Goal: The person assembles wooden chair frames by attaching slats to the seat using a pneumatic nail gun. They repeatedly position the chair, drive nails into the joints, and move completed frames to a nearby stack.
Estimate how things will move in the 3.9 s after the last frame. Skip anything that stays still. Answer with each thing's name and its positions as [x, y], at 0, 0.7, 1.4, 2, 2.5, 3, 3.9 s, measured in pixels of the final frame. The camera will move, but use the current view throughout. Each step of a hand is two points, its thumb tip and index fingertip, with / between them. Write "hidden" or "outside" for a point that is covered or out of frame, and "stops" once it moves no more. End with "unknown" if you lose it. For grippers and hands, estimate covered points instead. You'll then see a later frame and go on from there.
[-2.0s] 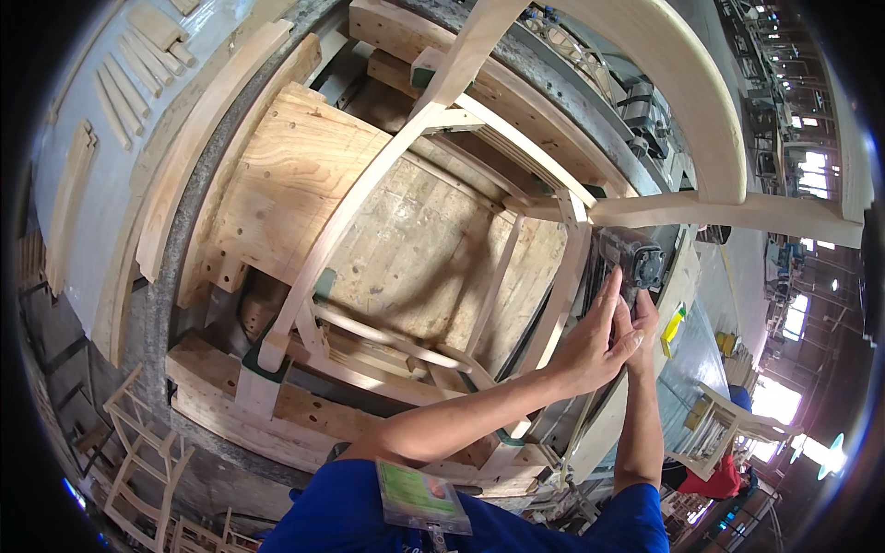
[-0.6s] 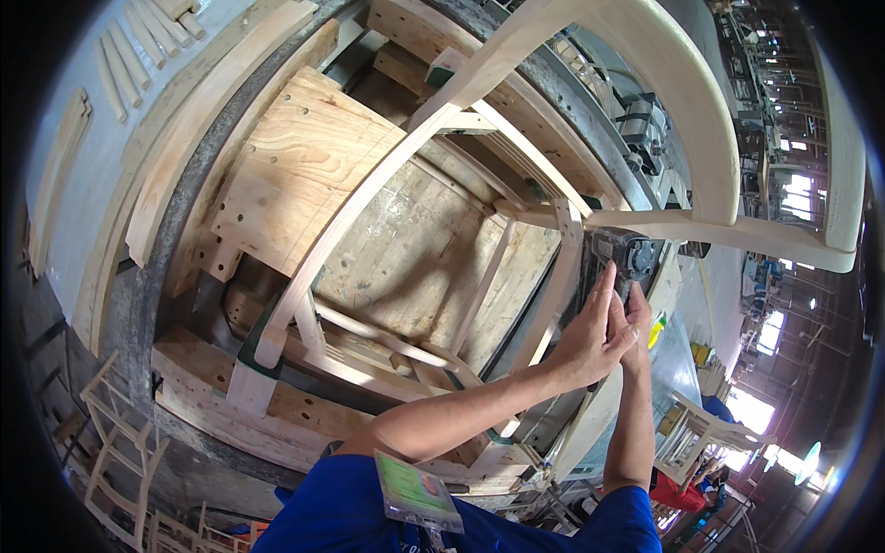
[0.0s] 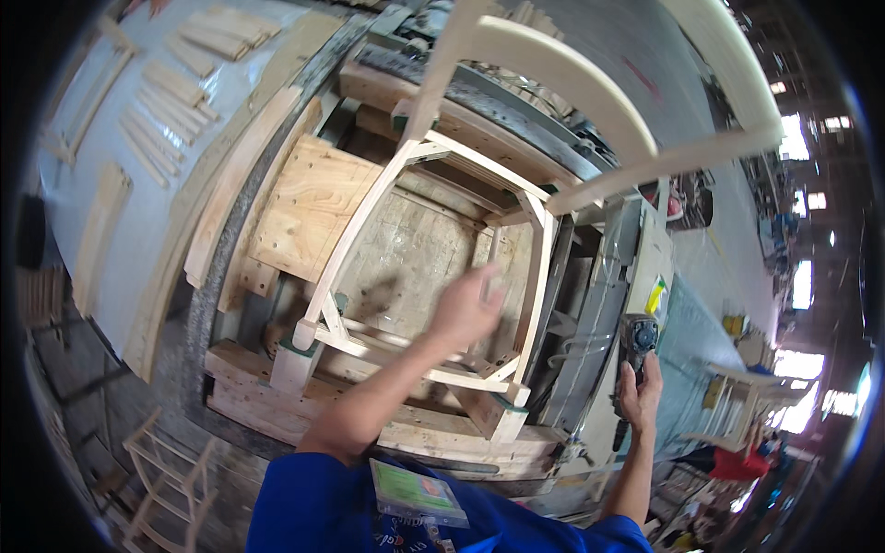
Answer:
pneumatic nail gun: [637, 353] [619, 406] stops
wooden chair frame with corner braces: [463, 221] [463, 221] [467, 204] [470, 190] [541, 198] [586, 196] [653, 456]
left hand: [504, 291]/[499, 266] [343, 242]/[339, 194] unknown
right hand: [628, 364]/[633, 352] [590, 440]/[603, 428] [597, 439]/[611, 429] [500, 287]/[503, 282] [559, 321]/[566, 313] [605, 354]/[614, 335] outside

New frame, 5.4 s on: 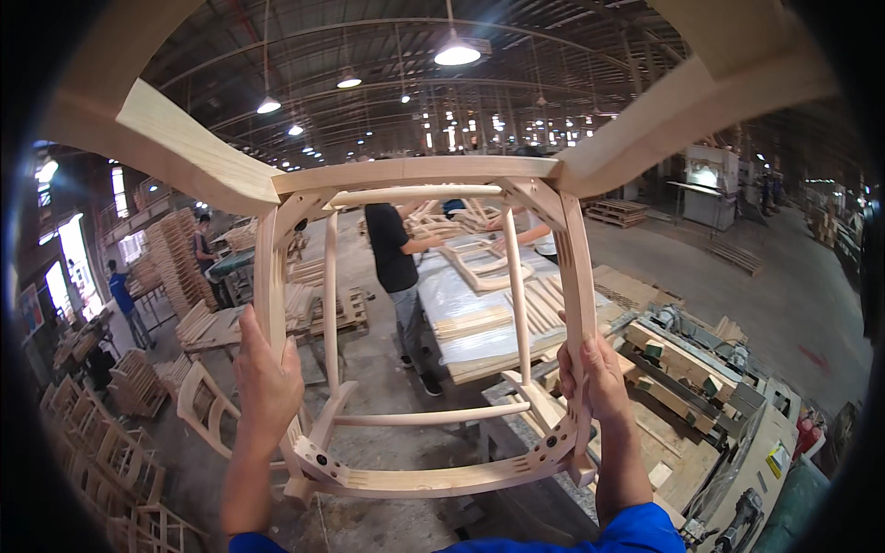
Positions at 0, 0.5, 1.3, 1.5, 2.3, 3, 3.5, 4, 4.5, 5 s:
wooden chair frame with corner braces: [429, 263] [307, 321] [269, 417] [239, 433] [135, 463] [82, 387] [120, 403] [140, 445] [143, 462] [142, 465]
left hand: [286, 346]/[251, 303] [192, 417]/[161, 371] [213, 485]/[166, 451] [188, 503]/[150, 482] unknown
right hand: [590, 336]/[564, 318] [463, 360]/[441, 348] [400, 361]/[380, 357] [347, 375]/[333, 373] [156, 419]/[162, 413] [115, 347]/[118, 336] [109, 318]/[115, 317] [119, 385]/[122, 384] [120, 407]/[122, 405] [123, 416]/[124, 414]

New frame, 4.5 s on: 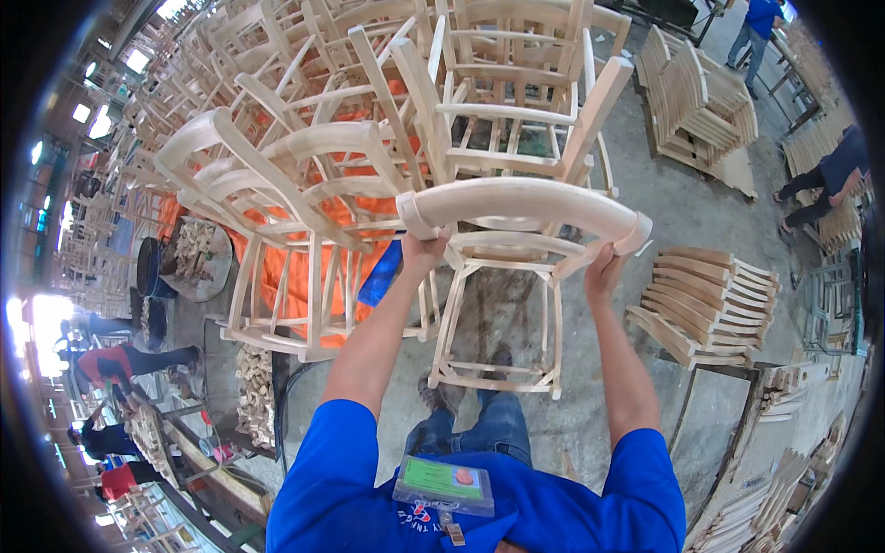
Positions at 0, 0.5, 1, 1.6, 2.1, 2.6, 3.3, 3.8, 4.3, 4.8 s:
wooden chair frame without corner braces: [548, 517] [548, 517] [548, 517] [548, 517] [553, 528] outside outside outside outside outside
left hand: [452, 225]/[442, 213] [447, 197]/[433, 186] [399, 413]/[393, 403] [459, 382]/[454, 373] [457, 458]/[451, 449] outside/[540, 530] outside outside unknown
right hand: [607, 237]/[621, 225] [593, 228]/[603, 219] [504, 503]/[498, 505] outside outside unknown

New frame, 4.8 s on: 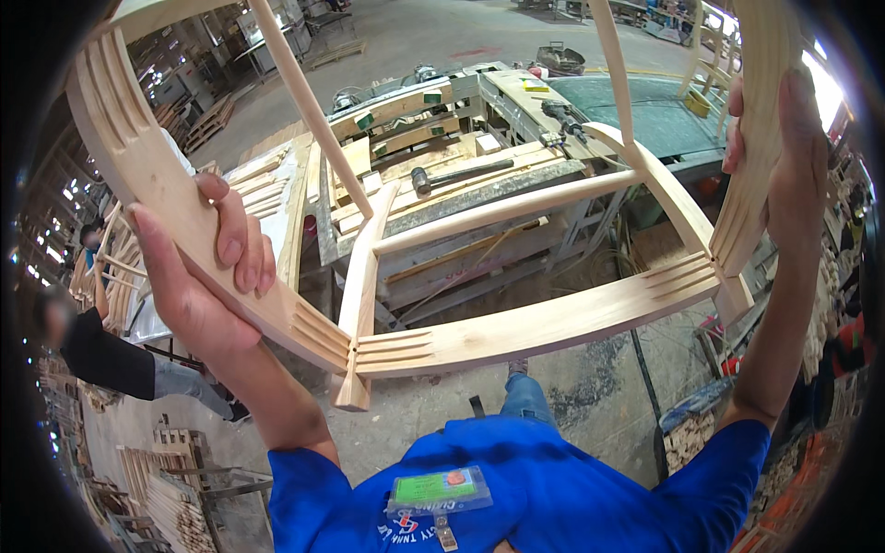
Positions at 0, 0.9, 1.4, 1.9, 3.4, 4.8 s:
wooden chair frame without corner braces: [442, 166] [403, 61] [417, 88] [425, 105] [415, 151] [411, 145]
left hand: [127, 217]/[219, 187] [327, 70]/[343, 83] [368, 94]/[371, 108] [382, 108]/[378, 113] [371, 176]/[359, 157] [370, 179]/[351, 164]
right hand: [773, 75]/[739, 85] [479, 26]/[485, 20] [476, 70]/[479, 65] [472, 80]/[476, 82] [464, 142]/[465, 133] [463, 143]/[467, 140]

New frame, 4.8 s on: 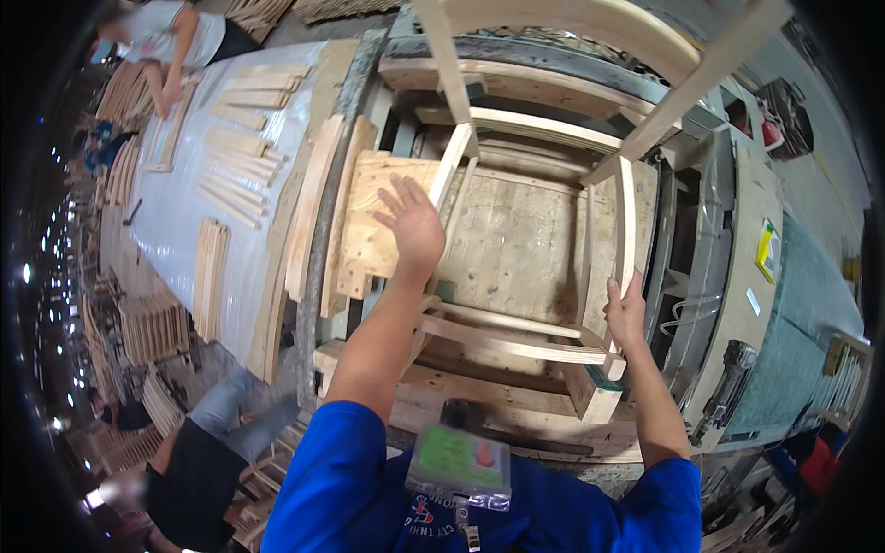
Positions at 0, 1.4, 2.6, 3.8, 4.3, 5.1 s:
wooden chair frame without corner braces: [532, 200] [539, 195] [531, 201] [547, 210] stops
black rubber mallet: [491, 426] [491, 426] [491, 426] hidden [743, 470] [436, 434]
left hand: [427, 218]/[402, 178] [423, 219]/[405, 182] [436, 220]/[405, 180] [374, 310]/[366, 285] [373, 314]/[375, 290] [445, 341]/[441, 315]
right hand: [610, 281]/[623, 266] [695, 437]/[692, 448] [643, 449]/[665, 437] unknown

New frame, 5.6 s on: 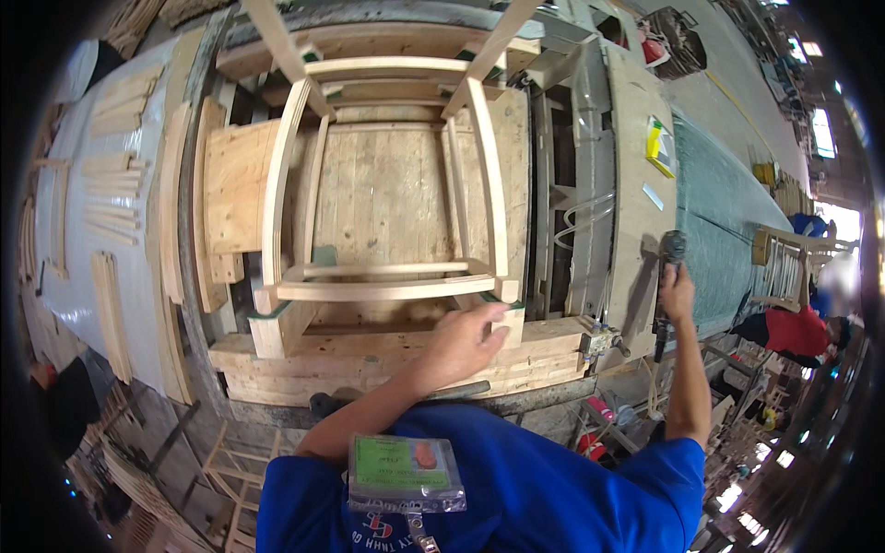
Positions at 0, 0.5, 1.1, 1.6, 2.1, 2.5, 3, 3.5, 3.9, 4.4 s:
pneumatic nail gun: [671, 270] [527, 248] [496, 247] [464, 207] [452, 113] [451, 107] [393, 99] [370, 84] [369, 80] [369, 235]
left hand: [506, 333]/[503, 311] [549, 273]/[563, 284] [514, 258]/[545, 267] [416, 215]/[456, 214] [393, 113]/[417, 112] [390, 106]/[408, 108] [349, 132]/[377, 121] [330, 118]/[348, 107] [318, 115]/[343, 108] [344, 258]/[368, 252]
right hand: [667, 264]/[676, 258] [507, 228]/[521, 251] [466, 216]/[479, 243] [457, 225]/[462, 207] [423, 147]/[432, 128] [420, 139]/[430, 124] [394, 145]/[378, 131] [372, 125]/[359, 113] [370, 122]/[343, 110] [369, 185]/[356, 205]

